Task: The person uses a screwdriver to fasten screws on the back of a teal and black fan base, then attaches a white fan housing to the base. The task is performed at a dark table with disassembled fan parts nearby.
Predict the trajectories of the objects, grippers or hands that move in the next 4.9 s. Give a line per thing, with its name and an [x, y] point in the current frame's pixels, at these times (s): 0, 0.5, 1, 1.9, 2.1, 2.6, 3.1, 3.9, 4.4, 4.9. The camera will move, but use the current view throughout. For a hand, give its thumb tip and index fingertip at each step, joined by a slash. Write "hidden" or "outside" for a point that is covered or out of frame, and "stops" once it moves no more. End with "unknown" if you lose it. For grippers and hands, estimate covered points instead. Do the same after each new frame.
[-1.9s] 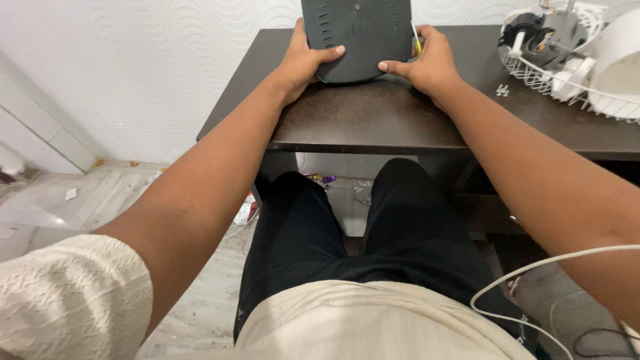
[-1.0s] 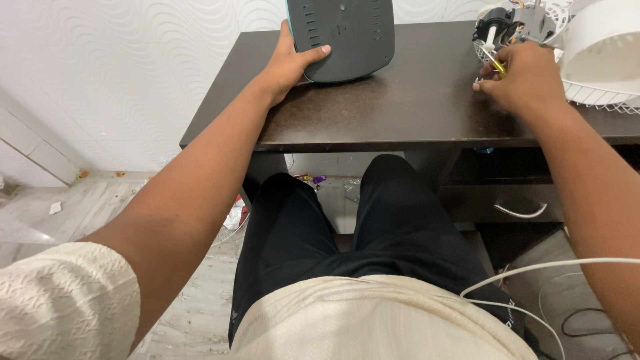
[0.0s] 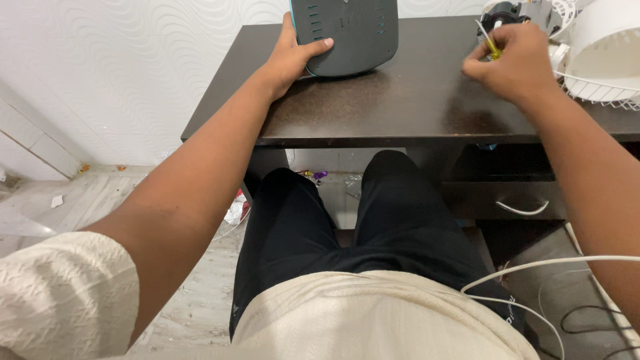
teal and black fan base: [344, 13] [343, 19] [350, 25] [360, 28] [361, 28] [360, 25] [355, 18] [352, 2] outside outside
yellow-handled screwdriver: [491, 45] [384, 44] [378, 42] [363, 50] [362, 52] [360, 51] [355, 57] [359, 50] [372, 53] [381, 58]
small silver screw: hidden hidden [361, 49] [342, 60] [342, 64] hidden hidden [342, 59] stops
left hand: [329, 45]/[303, 14] [331, 33]/[307, 14] [338, 36]/[318, 17] [337, 25]/[333, 21] [338, 26]/[333, 19] [340, 25]/[325, 18] [340, 24]/[314, 2] [339, 27]/[317, 18] [339, 36]/[323, 15] [339, 39]/[324, 18]
right hand: [470, 65]/[479, 67] [361, 54]/[366, 54] [360, 52]/[360, 47] [345, 63]/[346, 59] [345, 66]/[345, 60] [344, 61]/[352, 57] [344, 61]/[354, 56] [354, 50]/[365, 37] [371, 58]/[373, 49] [375, 53]/[378, 53]

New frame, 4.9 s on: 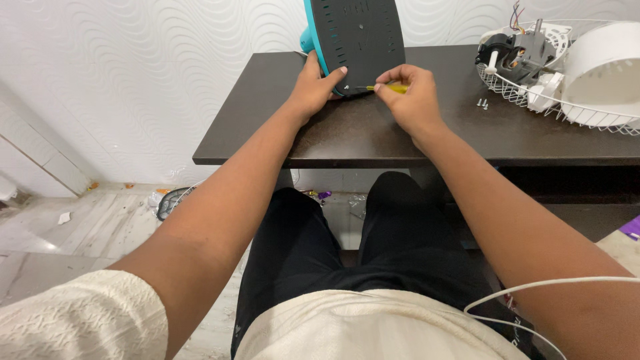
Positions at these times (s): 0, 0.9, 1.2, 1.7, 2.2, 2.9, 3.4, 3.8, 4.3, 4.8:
yellow-handled screwdriver: [382, 88] [382, 82] [380, 85] [379, 87] [374, 88] [368, 84] [366, 84] [366, 84] [366, 82] [362, 86]
right hand: [376, 84]/[380, 83] [383, 83]/[382, 76] [383, 85]/[381, 80] [379, 83]/[381, 84] [373, 87]/[380, 86] [362, 83]/[381, 76] [369, 85]/[377, 70] [369, 87]/[378, 72] [368, 86]/[378, 73] [367, 88]/[380, 81]

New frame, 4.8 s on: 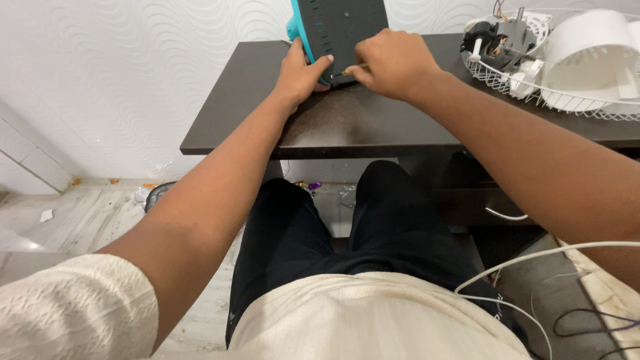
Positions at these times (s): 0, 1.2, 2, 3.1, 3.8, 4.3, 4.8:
left hand: [330, 57]/[315, 43] [328, 59]/[312, 44] [332, 56]/[316, 52] [331, 56]/[312, 59] stops
right hand: [355, 73]/[368, 66] [349, 84]/[353, 71] [347, 81]/[347, 72] [344, 87]/[352, 79] [341, 81]/[348, 85] [339, 79]/[346, 82] [338, 78]/[346, 79]

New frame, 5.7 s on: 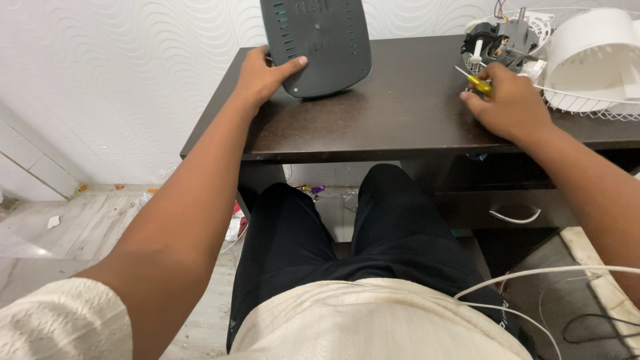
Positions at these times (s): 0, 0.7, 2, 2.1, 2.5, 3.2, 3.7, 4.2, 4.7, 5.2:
yellow-handled screwdriver: [477, 82] [483, 83] [402, 58] [397, 57] [391, 54] [397, 56] [383, 61] [379, 63] stops
small silver screw: hidden hidden [390, 66] [384, 65] [371, 63] [375, 72] [363, 80] hidden hidden hidden
left hand: [305, 60]/[287, 56] [410, 107]/[410, 82] [389, 70]/[385, 64] [385, 68]/[379, 65] [377, 67]/[368, 65] [310, 65]/[243, 59] [317, 63]/[296, 55] [317, 65]/[294, 57] [319, 65]/[295, 55] [320, 63]/[297, 52]
right hand: [464, 97]/[481, 83] [465, 100]/[482, 101] [394, 63]/[395, 74] [388, 62]/[388, 72] [373, 61]/[374, 64] [378, 69]/[380, 66] [369, 76]/[369, 69] [365, 79]/[367, 76] stops

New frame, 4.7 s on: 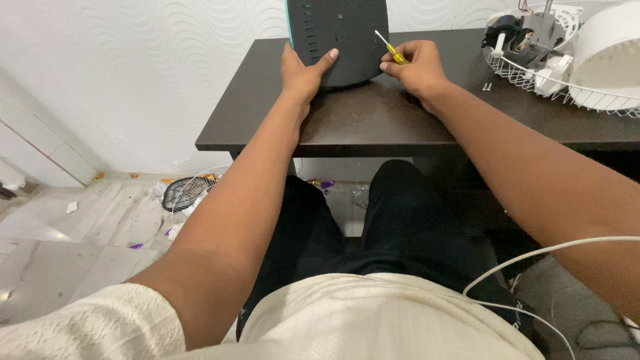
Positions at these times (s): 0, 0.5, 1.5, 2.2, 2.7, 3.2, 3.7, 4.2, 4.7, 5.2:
yellow-handled screwdriver: [395, 54] [395, 53] [420, 62] [409, 65] [407, 64] [408, 51] [403, 55] [398, 58] [404, 52] [398, 54]
right hand: [384, 68]/[386, 65] [384, 68]/[388, 67] [412, 60]/[416, 56] [401, 60]/[403, 62] [401, 67]/[414, 59] [399, 56]/[416, 52] [403, 55]/[419, 53] [401, 59]/[419, 58] [395, 62]/[415, 53] [395, 57]/[414, 47]

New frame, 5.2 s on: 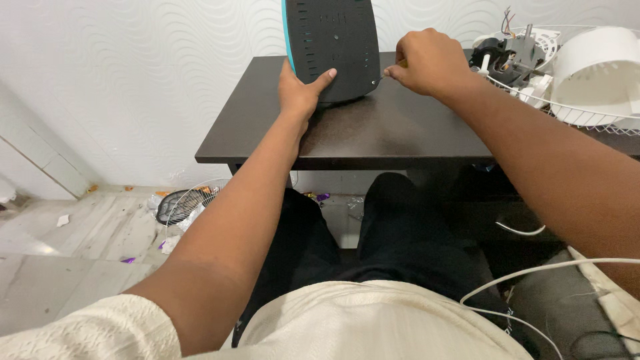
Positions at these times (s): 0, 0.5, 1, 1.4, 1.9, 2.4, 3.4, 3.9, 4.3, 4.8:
left hand: [335, 73]/[309, 58] [329, 56]/[313, 56] [334, 66]/[317, 54] [333, 67]/[315, 56] [333, 67]/[314, 55] [332, 68]/[315, 56] [333, 73]/[319, 63] stops
right hand: [389, 75]/[406, 67] [400, 86]/[403, 69] [392, 80]/[399, 69] [388, 74]/[400, 66] [387, 68]/[402, 64] [393, 75]/[395, 61] [390, 79]/[391, 64] [381, 77]/[394, 78] [384, 79]/[387, 68] [381, 72]/[394, 72]

